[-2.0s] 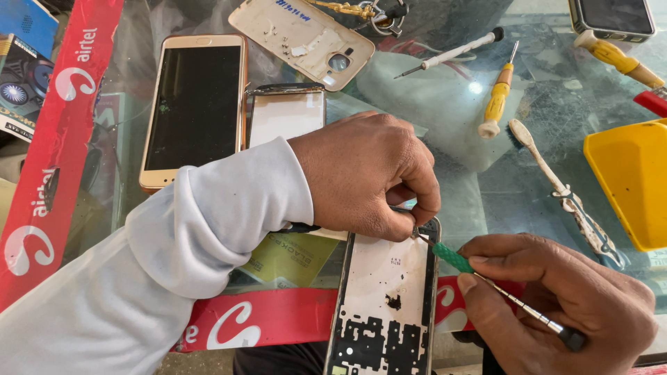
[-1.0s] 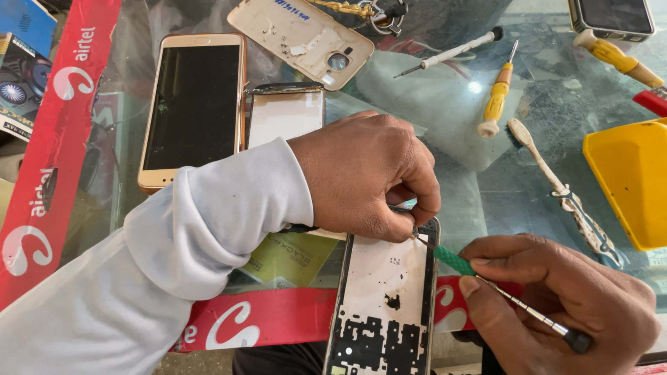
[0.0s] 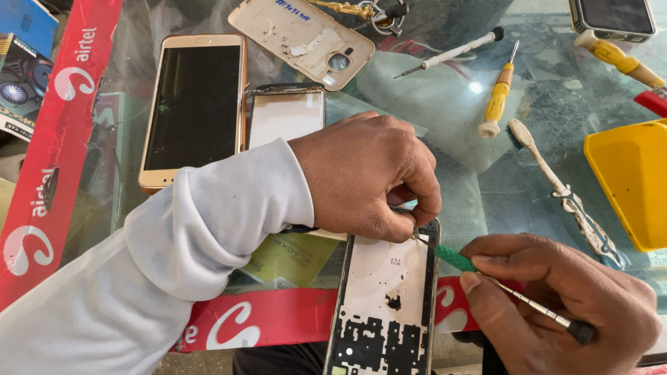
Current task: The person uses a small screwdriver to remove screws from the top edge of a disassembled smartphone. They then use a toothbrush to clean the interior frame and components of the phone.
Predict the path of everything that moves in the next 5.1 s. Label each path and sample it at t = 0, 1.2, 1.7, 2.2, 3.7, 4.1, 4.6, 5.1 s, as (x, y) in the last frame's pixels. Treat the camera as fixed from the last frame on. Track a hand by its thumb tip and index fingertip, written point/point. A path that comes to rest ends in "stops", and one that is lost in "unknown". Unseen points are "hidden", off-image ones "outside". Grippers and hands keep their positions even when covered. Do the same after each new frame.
green-handled precision screwdriver: (502, 286) (502, 285) (506, 264) (492, 243) (488, 255) (490, 249) stops
disassembled smartphone frame with white and black interior: (385, 304) (384, 304) (400, 282) (398, 280) (403, 285) stops
left hand: (406, 227)/(407, 224) (405, 228)/(409, 223) (395, 199)/(396, 198) (398, 196)/(405, 176) (410, 196)/(410, 184) stops
right hand: (475, 276)/(485, 269) (474, 275)/(484, 268) (485, 248)/(494, 237) (464, 236)/(471, 222) (467, 248)/(472, 229) (466, 239)/(471, 224) (466, 233)/(472, 220) (469, 241)/(473, 229)

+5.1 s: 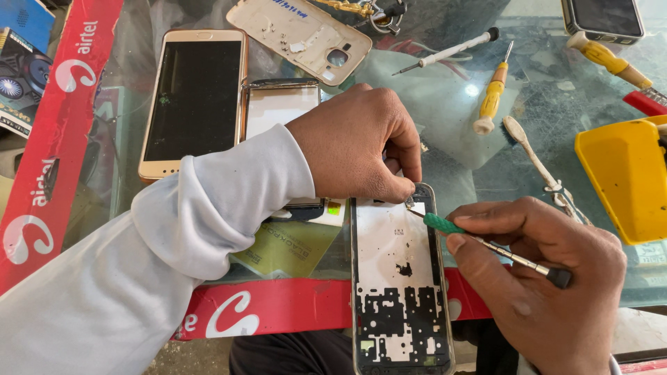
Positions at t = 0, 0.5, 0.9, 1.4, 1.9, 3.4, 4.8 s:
green-handled precision screwdriver: (486, 243) (487, 241) (489, 241) (489, 241) (489, 238) (492, 229) (495, 241)
right hand: (464, 237)/(467, 225) (464, 233)/(470, 222) (465, 231)/(470, 219) (466, 232)/(472, 220) (465, 234)/(471, 219) (468, 221)/(472, 216) (470, 240)/(474, 228)

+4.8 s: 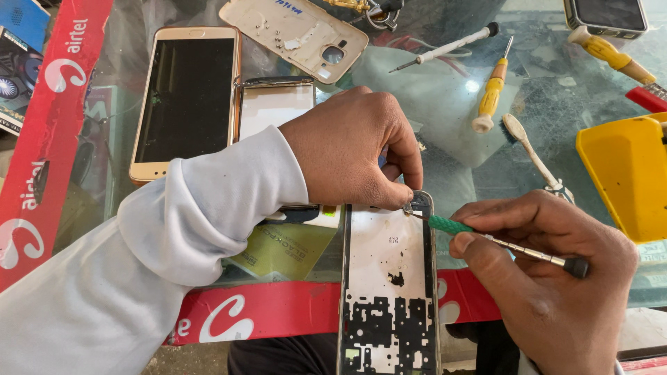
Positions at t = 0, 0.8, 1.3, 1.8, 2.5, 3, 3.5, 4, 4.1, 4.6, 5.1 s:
right hand: (469, 239)/(474, 227) (475, 230)/(474, 222) stops

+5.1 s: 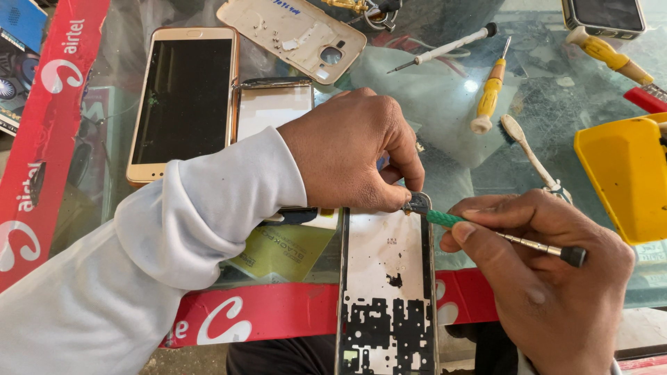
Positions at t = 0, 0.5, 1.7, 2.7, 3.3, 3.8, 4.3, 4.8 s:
green-handled precision screwdriver: (495, 233) (494, 233) (489, 240) (490, 236) (496, 242) (487, 244) (488, 243) (487, 239)

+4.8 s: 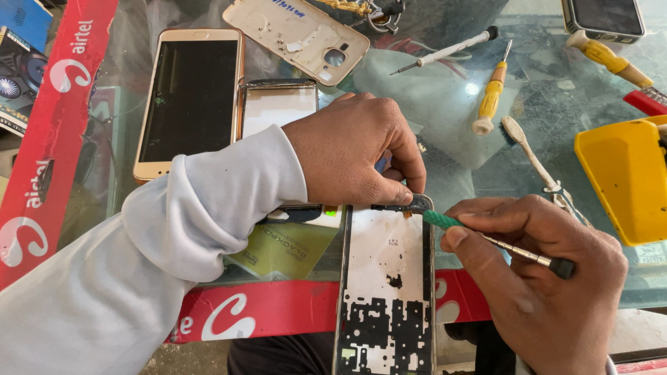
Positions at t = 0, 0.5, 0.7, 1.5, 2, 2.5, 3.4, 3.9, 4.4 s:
green-handled precision screwdriver: (488, 240) (492, 248) (487, 248) (487, 246) (489, 245) (502, 248) (494, 253) (493, 249) (504, 250)
right hand: (461, 230)/(467, 221) (464, 237)/(471, 229) (463, 238)/(469, 230) (463, 236)/(468, 229) (462, 233)/(468, 226) (472, 235)/(479, 228) (474, 244)/(478, 234) (468, 238)/(475, 230) (481, 236)/(485, 230)

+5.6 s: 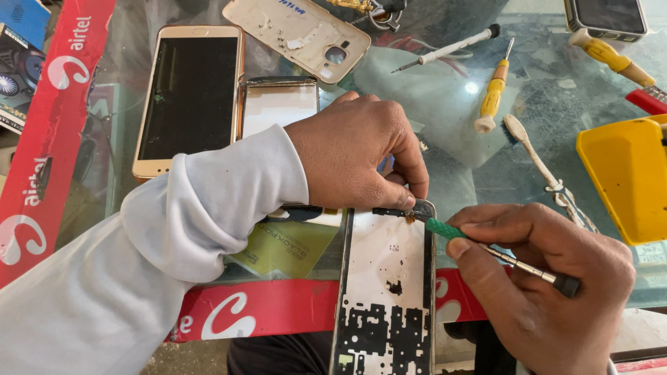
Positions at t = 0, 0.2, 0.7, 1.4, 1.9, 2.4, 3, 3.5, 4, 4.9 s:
green-handled precision screwdriver: (491, 251) (490, 250) (488, 246) (500, 257) (503, 255) (490, 255) (484, 259) stops
left hand: (413, 211)/(413, 203) (412, 211)/(412, 202) (413, 210)/(411, 201) (401, 198)/(414, 196) (403, 207)/(395, 197) (394, 206)/(394, 199) (399, 209)/(392, 205) (397, 203)/(393, 200) stops
right hand: (468, 241)/(475, 235) (465, 239)/(472, 234) (465, 234)/(471, 226) (477, 247)/(483, 239) (482, 241)/(488, 233) (467, 243)/(472, 233) (464, 245)/(469, 235) (463, 249)/(465, 239) stops

